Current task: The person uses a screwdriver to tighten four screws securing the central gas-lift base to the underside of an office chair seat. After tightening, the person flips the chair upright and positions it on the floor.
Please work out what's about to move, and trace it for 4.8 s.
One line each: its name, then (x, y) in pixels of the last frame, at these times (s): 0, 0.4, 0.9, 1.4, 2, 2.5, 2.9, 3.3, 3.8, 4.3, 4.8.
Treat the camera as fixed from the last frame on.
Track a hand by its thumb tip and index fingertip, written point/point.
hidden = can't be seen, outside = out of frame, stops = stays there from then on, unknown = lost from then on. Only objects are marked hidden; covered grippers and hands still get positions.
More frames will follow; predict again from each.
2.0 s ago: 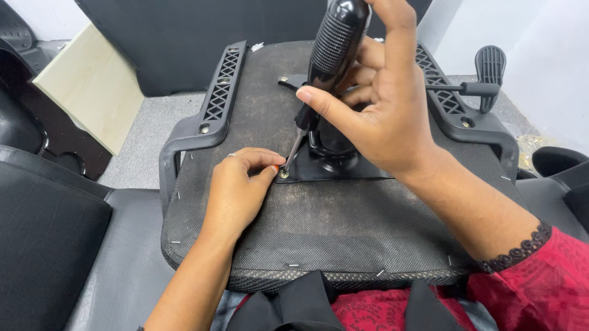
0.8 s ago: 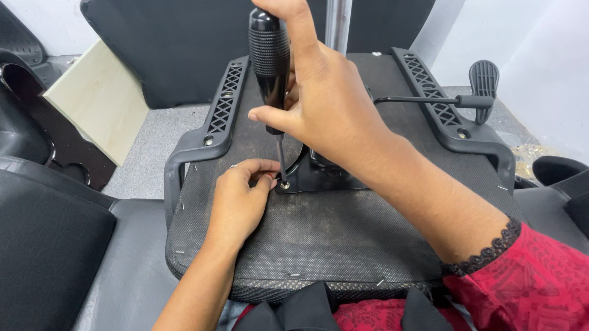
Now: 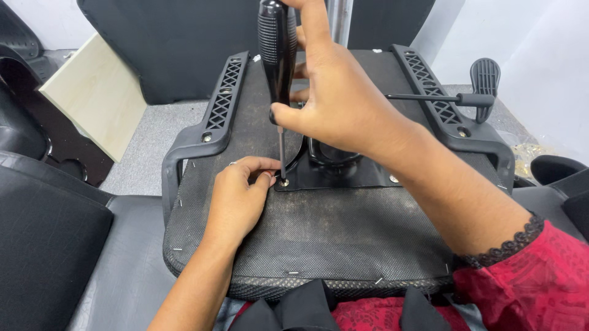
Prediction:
black-handled screwdriver: (279, 81) (266, 81) (267, 79) (274, 82) (254, 88) (251, 87) (274, 80) (272, 85) (263, 88) (265, 88) (271, 87)
right hand: (272, 103)/outside (259, 117)/outside (272, 105)/outside (260, 114)/outside (250, 122)/(245, 4) (244, 122)/(237, 5) (266, 98)/outside (259, 110)/(260, 2) (245, 113)/outside (285, 114)/(240, 10) (267, 111)/(243, 10)

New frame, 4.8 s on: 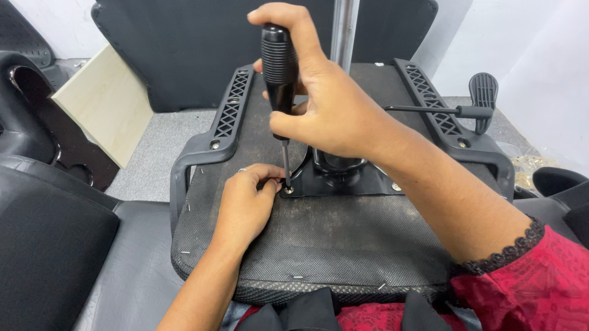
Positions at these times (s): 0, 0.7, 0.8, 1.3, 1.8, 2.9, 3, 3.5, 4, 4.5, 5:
black-handled screwdriver: (281, 96) (272, 95) (262, 100) (269, 99) (293, 91) (296, 88) stops
left hand: (274, 182)/(283, 173) (272, 182)/(282, 173) (274, 183)/(282, 174) (273, 182)/(281, 173) (273, 181)/(282, 173) (275, 182)/(283, 174) (273, 186)/(284, 174) (281, 192)/(285, 178) (282, 190)/(283, 183) (287, 194)/(279, 186) (287, 192)/(279, 184)
right hand: (275, 119)/(258, 25) (267, 118)/(252, 22) (258, 122)/(239, 26) (262, 99)/(264, 22) (278, 88)/(308, 21) (283, 101)/(309, 7) (283, 95)/(319, 1) (281, 93)/outside (281, 100)/(305, 5) (285, 102)/(308, 9) (284, 100)/(313, 8)

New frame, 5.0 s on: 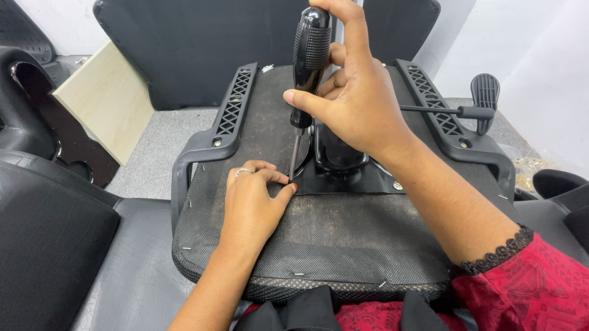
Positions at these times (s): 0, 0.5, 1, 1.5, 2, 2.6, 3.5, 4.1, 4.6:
black-handled screwdriver: (306, 85) (300, 87) (288, 89) (287, 89) (294, 90) (293, 90) (278, 90) (277, 90) (291, 82)
left hand: (292, 189)/(284, 181) (291, 190)/(283, 182) (292, 191)/(285, 184) (289, 191)/(284, 184) (290, 193)/(285, 183) (275, 191)/(282, 183) (272, 192)/(280, 184) (269, 192)/(278, 183) (283, 193)/(280, 184)
right hand: (290, 96)/(319, 5) (287, 104)/(312, 11) (283, 115)/(294, 13) (281, 119)/(288, 9) (275, 119)/(292, 12) (280, 128)/(300, 15) (265, 128)/(268, 7) (268, 125)/(266, 9) (275, 103)/outside

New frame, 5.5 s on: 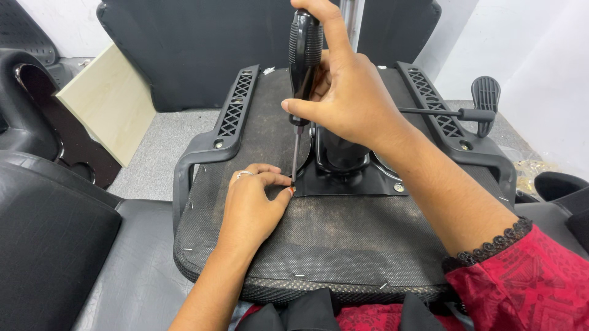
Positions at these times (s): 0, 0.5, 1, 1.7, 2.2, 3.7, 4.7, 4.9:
black-handled screwdriver: (301, 86) (291, 89) (267, 98) (286, 92) (289, 91) (290, 90) (295, 91) (295, 92)
left hand: (289, 192)/(287, 183) (291, 192)/(289, 182) (287, 193)/(287, 184) (289, 193)/(290, 184) (276, 187)/(288, 181) (275, 179)/(289, 171) stops
right hand: (289, 106)/(303, 5) (286, 120)/(288, 16) (267, 135)/(249, 24) (272, 124)/(278, 19) (278, 122)/(288, 17) (288, 114)/(281, 11) (287, 103)/(290, 12) (288, 106)/(295, 16)

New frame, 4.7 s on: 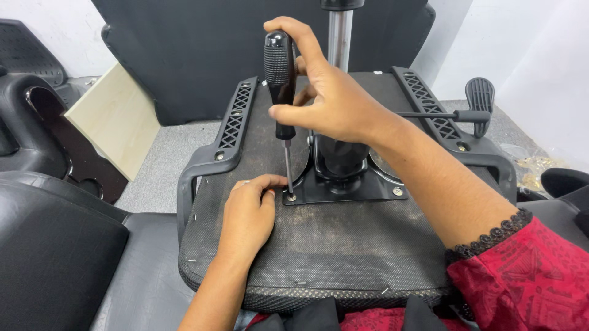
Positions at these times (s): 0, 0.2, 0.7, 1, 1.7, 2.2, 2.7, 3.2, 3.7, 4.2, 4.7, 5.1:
right hand: (276, 114)/(274, 27) (278, 116)/(280, 30) (276, 115)/(279, 27) (274, 120)/(284, 29) (276, 116)/(271, 32) (271, 121)/(274, 31) (276, 126)/(275, 36) (269, 131)/(274, 35) (271, 115)/(282, 34) (270, 109)/(282, 22) (277, 119)/(281, 31) (286, 121)/(274, 36)

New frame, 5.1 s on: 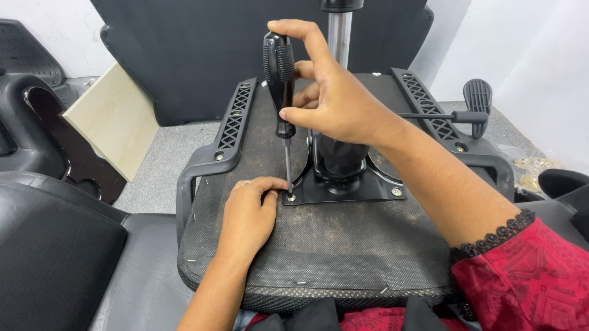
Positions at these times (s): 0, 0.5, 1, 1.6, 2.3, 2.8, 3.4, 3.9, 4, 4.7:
left hand: (273, 191)/(285, 185) (273, 190)/(285, 185) (271, 189)/(279, 177) (269, 188)/(278, 181) (270, 191)/(280, 184) (255, 189)/(246, 171) (263, 192)/(250, 170) stops
right hand: (290, 117)/(279, 32) (283, 118)/(273, 31) (284, 123)/(277, 33) (288, 104)/(285, 24) (279, 115)/(290, 25) (289, 110)/(280, 18) (284, 99)/(288, 24) (277, 105)/(291, 21) (286, 104)/(285, 21) (281, 113)/(290, 22)

